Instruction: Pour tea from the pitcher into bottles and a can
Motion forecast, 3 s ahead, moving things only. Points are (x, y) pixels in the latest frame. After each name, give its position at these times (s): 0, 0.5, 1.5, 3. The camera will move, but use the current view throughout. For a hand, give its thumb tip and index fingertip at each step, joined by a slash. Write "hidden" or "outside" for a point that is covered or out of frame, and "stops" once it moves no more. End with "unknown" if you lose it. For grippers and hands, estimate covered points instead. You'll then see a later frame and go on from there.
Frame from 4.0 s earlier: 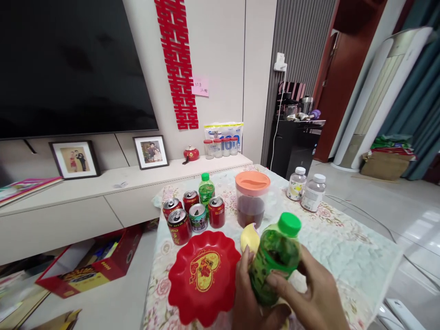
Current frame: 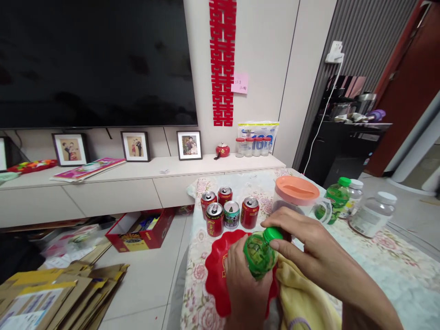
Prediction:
green plastic bottle: (260, 254) (257, 252) (250, 246) (250, 244)
green bottle cap: (273, 236) (270, 234) (322, 259) (323, 296)
left hand: (262, 255)/(248, 239) (260, 255)/(245, 237) (259, 253)/(240, 237) (254, 252)/(235, 232)
right hand: (272, 236)/(261, 234) (269, 234)/(258, 232) (319, 257)/(312, 248) (329, 190)/(330, 206)

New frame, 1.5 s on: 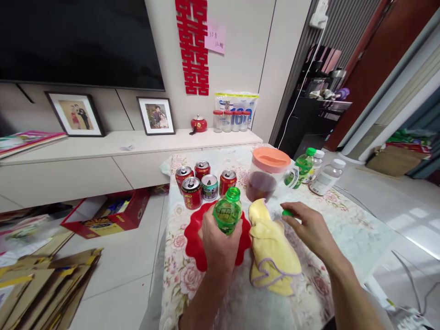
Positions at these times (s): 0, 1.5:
green bottle cap: (287, 214) (286, 241)
right hand: (285, 214)/(280, 208) (298, 159)/(298, 172)

